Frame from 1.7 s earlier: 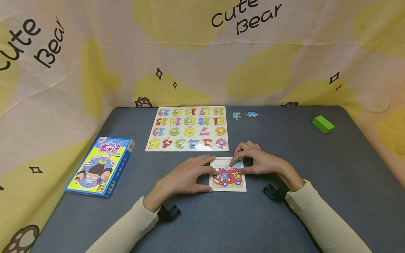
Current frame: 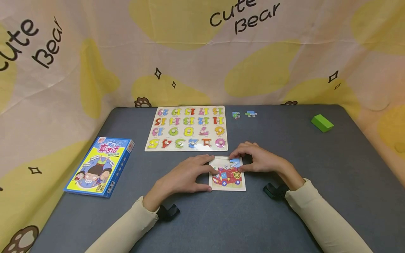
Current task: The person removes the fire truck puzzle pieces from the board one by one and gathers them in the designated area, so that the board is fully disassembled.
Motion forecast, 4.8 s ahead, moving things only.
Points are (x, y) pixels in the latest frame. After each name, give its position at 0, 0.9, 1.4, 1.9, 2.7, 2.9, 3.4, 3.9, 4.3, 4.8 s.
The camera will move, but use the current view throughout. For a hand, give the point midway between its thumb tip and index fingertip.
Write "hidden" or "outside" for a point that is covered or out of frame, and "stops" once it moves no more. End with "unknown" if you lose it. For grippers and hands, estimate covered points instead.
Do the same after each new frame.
blue sky corner puzzle piece with red tab: (235, 163) (239, 157) (253, 144) (264, 129) (266, 120) (267, 120) (267, 117) (266, 115) stops
right hand: (231, 165) (235, 159) (250, 145) (262, 130) (264, 120) (264, 120) (265, 117) (265, 114) (264, 113) (266, 111)

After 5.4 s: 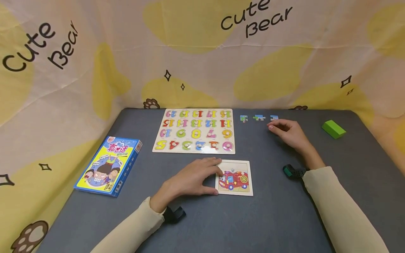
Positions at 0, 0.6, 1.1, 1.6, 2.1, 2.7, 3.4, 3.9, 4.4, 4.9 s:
right hand: (266, 127) (236, 164) (230, 174) (224, 176) stops

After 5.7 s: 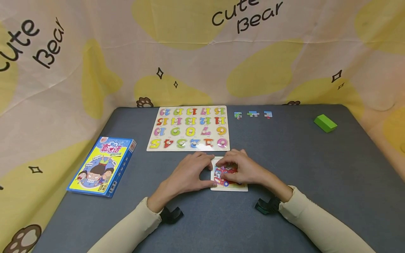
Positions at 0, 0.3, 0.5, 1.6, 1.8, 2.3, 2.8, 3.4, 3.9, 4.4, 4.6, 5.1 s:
puzzle piece with fire truck windshield: (219, 172) (221, 171) (224, 170) (243, 144) (243, 138) (240, 128) (240, 128) (239, 126) stops
right hand: (217, 173) (218, 171) (221, 170) (241, 145) (241, 138) (238, 128) (240, 126) (240, 125) (240, 124) (242, 122) (246, 123) (232, 152)

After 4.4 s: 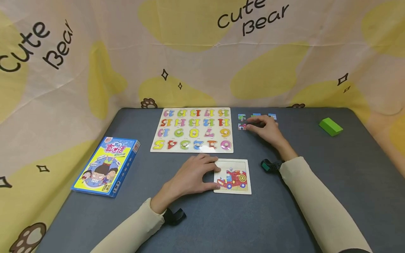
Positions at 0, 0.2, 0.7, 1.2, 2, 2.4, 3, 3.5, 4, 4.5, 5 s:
red puzzle piece with blue truck window: (232, 176) (232, 176) (232, 176) (232, 176) (232, 176) (232, 176) (232, 175) (232, 174) (232, 174) (234, 170) (242, 157)
right hand: (246, 124) (250, 125) (236, 154) (229, 173) (230, 174) (229, 174) (229, 177) (229, 177) (229, 174) (231, 169) (239, 157)

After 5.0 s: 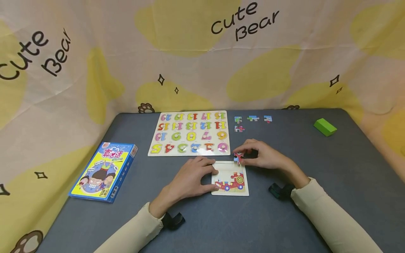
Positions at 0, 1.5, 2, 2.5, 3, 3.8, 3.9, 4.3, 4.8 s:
red puzzle piece with blue truck window: (239, 158) (253, 130) stops
right hand: (235, 159) (251, 129) (252, 128) (254, 129) (254, 127) (252, 134) (249, 140) (237, 162) (235, 175)

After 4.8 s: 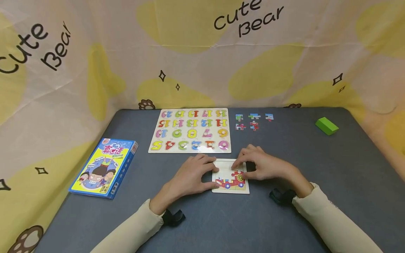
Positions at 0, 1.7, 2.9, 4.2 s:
red puzzle piece with yellow hose reel: (240, 176) (240, 177) (239, 175) (262, 144)
right hand: (235, 173) (236, 178) (236, 176) (260, 145)

